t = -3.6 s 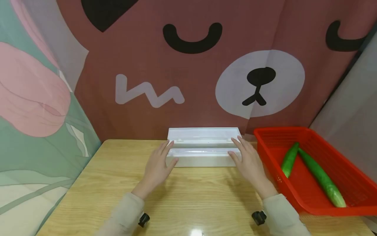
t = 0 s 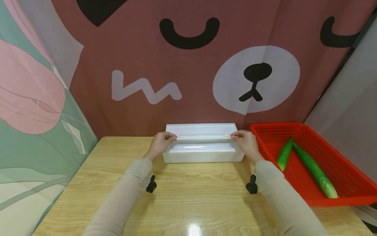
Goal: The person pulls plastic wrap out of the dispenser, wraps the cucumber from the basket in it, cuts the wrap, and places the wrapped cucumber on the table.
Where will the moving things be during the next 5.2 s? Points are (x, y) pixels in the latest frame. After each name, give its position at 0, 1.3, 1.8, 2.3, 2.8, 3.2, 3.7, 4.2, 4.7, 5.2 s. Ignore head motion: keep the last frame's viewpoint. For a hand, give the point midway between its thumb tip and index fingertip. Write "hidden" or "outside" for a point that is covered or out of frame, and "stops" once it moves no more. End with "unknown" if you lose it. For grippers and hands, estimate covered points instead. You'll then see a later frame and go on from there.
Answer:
clear plastic wrap sheet: (204, 142) (204, 138) (205, 136) (205, 134) (204, 131) (204, 129) (205, 127) (205, 125) (206, 122) (206, 120)
left hand: (178, 138) (177, 130) (177, 127) (176, 123) (176, 118) (175, 115) (176, 111) (175, 107) (173, 101) (173, 96)
right hand: (233, 136) (235, 128) (236, 124) (236, 120) (237, 116) (238, 113) (239, 108) (240, 103) (241, 98) (242, 94)

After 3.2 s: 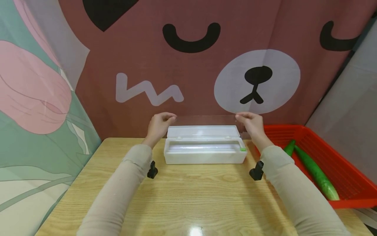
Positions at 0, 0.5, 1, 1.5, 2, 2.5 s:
clear plastic wrap sheet: (206, 130) (206, 128) (206, 126) (207, 123) (206, 121) (207, 118)
left hand: (177, 117) (177, 112) (177, 108) (175, 102) (175, 97) (175, 93)
right hand: (239, 114) (240, 110) (241, 105) (242, 100) (243, 96) (244, 91)

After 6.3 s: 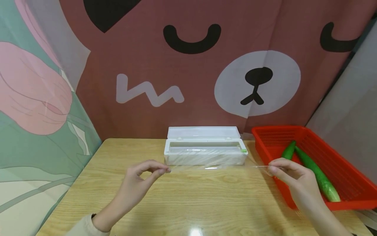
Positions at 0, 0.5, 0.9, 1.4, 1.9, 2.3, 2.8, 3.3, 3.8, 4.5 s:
clear plastic wrap sheet: (213, 161) (212, 171) (211, 176) (210, 183) (209, 187) (209, 187) (208, 189) stops
left hand: (168, 171) (171, 187) (175, 201) (178, 212) (178, 223) (178, 223) (176, 225) (176, 224) (174, 222) (173, 205)
right hand: (271, 167) (265, 185) (260, 194) (256, 203) (252, 212) (252, 212) (251, 220) (249, 224) (251, 224) (252, 215)

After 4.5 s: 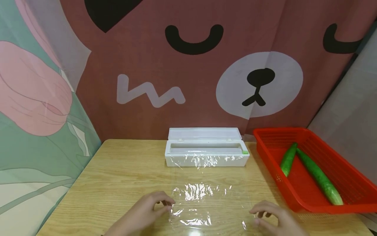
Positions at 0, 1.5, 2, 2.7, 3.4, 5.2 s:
left hand: (174, 207) (177, 187) stops
right hand: (254, 218) (283, 147) (289, 135) (291, 137) (293, 147) unknown

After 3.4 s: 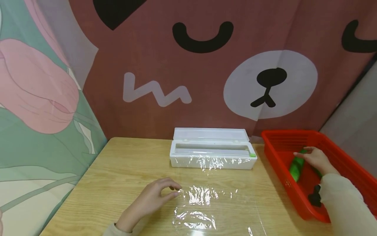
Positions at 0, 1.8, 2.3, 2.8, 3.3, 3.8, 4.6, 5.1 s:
green cucumber: (297, 165) hidden hidden (300, 146) (291, 148) (274, 154) (253, 174) (242, 186)

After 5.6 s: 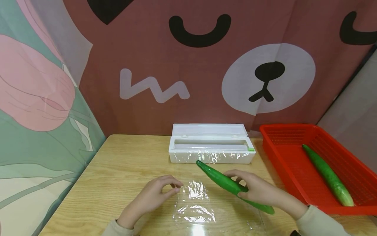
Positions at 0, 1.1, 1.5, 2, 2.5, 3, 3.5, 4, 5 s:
green cucumber: (233, 187) (217, 191) stops
left hand: (183, 189) (183, 189) (183, 189) (183, 189) (182, 191) (180, 198) (178, 209) (178, 218) (180, 224)
right hand: (231, 185) (219, 192) (217, 193) (218, 191) (221, 186) (232, 193) (248, 203) (257, 217) (262, 233)

